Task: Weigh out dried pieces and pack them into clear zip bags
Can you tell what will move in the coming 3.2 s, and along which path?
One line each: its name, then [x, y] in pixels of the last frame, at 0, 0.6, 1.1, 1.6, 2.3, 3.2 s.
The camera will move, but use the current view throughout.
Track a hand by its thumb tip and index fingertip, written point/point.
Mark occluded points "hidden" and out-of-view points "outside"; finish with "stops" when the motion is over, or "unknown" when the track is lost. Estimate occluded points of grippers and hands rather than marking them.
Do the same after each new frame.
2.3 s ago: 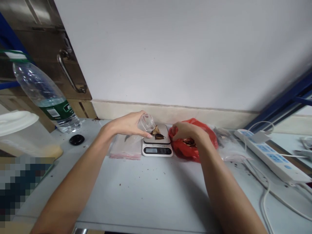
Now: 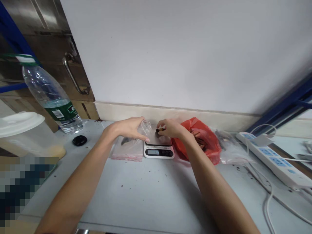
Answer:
clear zip bag: hidden [147, 123] [156, 129] [159, 137] [157, 131] [156, 137]
handful of dried brown pieces: [159, 131] [142, 135] [154, 140] [156, 144] [152, 138] [151, 144]
right hand: [161, 133]/[156, 130] [160, 123]/[155, 120] [162, 122]/[169, 118] [160, 123]/[164, 125] [161, 120]/[163, 123] [160, 121]/[165, 124]

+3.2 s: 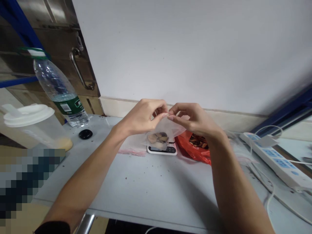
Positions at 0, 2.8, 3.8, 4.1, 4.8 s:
clear zip bag: [162, 132] [243, 140] stops
handful of dried brown pieces: hidden hidden [173, 120] [159, 128] [160, 131]
left hand: [165, 113]/[165, 117] [192, 156]/[186, 154] [153, 132]/[152, 123] [153, 136]/[154, 126] [144, 134]/[142, 131]

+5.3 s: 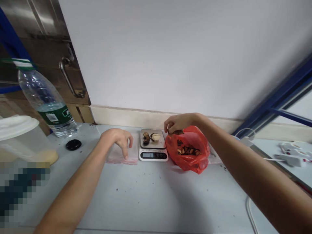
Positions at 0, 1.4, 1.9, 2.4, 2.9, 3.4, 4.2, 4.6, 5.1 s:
clear zip bag: [123, 152] [124, 150] [124, 149] [126, 144] [132, 136] [140, 123] [132, 140] [132, 129] [144, 133]
handful of dried brown pieces: [151, 138] [151, 138] [151, 138] [151, 138] [151, 138] [151, 138] [144, 135] [136, 129] [142, 141]
left hand: [126, 160]/[129, 151] [124, 146]/[126, 148] [126, 146]/[127, 148] [131, 134]/[134, 134] [141, 121]/[136, 115] [146, 137]/[146, 112] [135, 150]/[140, 136] [138, 136]/[139, 125] [146, 120]/[150, 116]
right hand: [172, 133]/[166, 135] [173, 134]/[172, 136] [157, 133]/[154, 133] [180, 139]/[180, 136] [146, 124]/[143, 127] [143, 119]/[147, 120] [145, 144]/[138, 131] [142, 126]/[141, 121] [152, 121]/[155, 123]

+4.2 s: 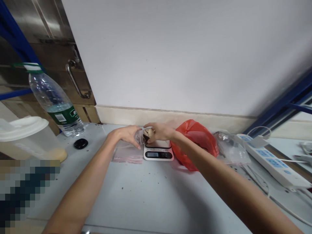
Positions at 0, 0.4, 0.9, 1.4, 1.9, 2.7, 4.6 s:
clear zip bag: [136, 139] [136, 128] [148, 132] [157, 131] [153, 130] [200, 118] hidden
handful of dried brown pieces: [148, 134] [140, 128] [147, 140] [156, 140] [151, 137] [198, 126] hidden
left hand: [140, 149]/[144, 135] [142, 135]/[143, 124] [150, 119]/[154, 115] [155, 118]/[153, 122] [150, 114]/[150, 119] [216, 114]/[209, 111] [178, 139]/[178, 143]
right hand: [149, 143]/[142, 130] [147, 125]/[145, 120] [156, 120]/[160, 121] [160, 121]/[163, 117] [160, 118]/[161, 122] [202, 115]/[194, 119] unknown

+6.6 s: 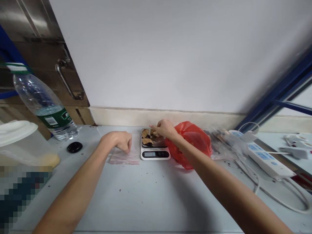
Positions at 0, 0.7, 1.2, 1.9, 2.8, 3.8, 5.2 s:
clear zip bag: [125, 151] [130, 139] [140, 122] [131, 128] [134, 137] [138, 132] [156, 135]
handful of dried brown pieces: [149, 136] [148, 138] [148, 138] [148, 138] [155, 135] [134, 143] [160, 140]
left hand: [125, 153]/[126, 155] [129, 130]/[130, 130] [145, 124]/[144, 105] [134, 136]/[133, 120] [136, 146]/[139, 129] [147, 137]/[146, 125] [152, 119]/[151, 125]
right hand: [149, 126]/[156, 134] [163, 127]/[159, 126] [148, 122]/[144, 119] [148, 134]/[150, 122] [155, 140]/[149, 135] [148, 127]/[143, 117] [152, 119]/[151, 123]

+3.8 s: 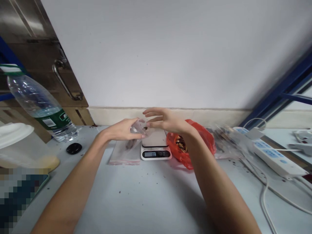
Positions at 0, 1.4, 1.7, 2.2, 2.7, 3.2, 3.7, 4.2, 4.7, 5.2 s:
clear zip bag: [136, 131] [155, 134] [151, 133] [154, 130] [167, 121] [245, 103] [235, 132] stops
handful of dried brown pieces: [131, 143] [157, 141] [151, 140] [157, 136] [181, 130] [253, 104] hidden hidden hidden hidden
handful of dried brown pieces: hidden hidden hidden hidden hidden hidden hidden hidden [178, 139] [185, 137]
left hand: [146, 137]/[146, 124] [151, 117]/[150, 123] [146, 115]/[143, 123] [142, 113]/[140, 120] [164, 100]/[160, 107] [217, 120]/[209, 121] [191, 135]/[185, 138] [170, 136]/[166, 141] [172, 146]/[171, 152] [173, 150]/[174, 157]
right hand: [147, 126]/[142, 116] [150, 118]/[150, 122] [153, 118]/[156, 122] [161, 115]/[170, 121] [178, 115]/[188, 113] [247, 109]/[227, 102] [228, 127]/[218, 123] [181, 152]/[181, 148] [179, 146]/[180, 146] [186, 145]/[182, 143]

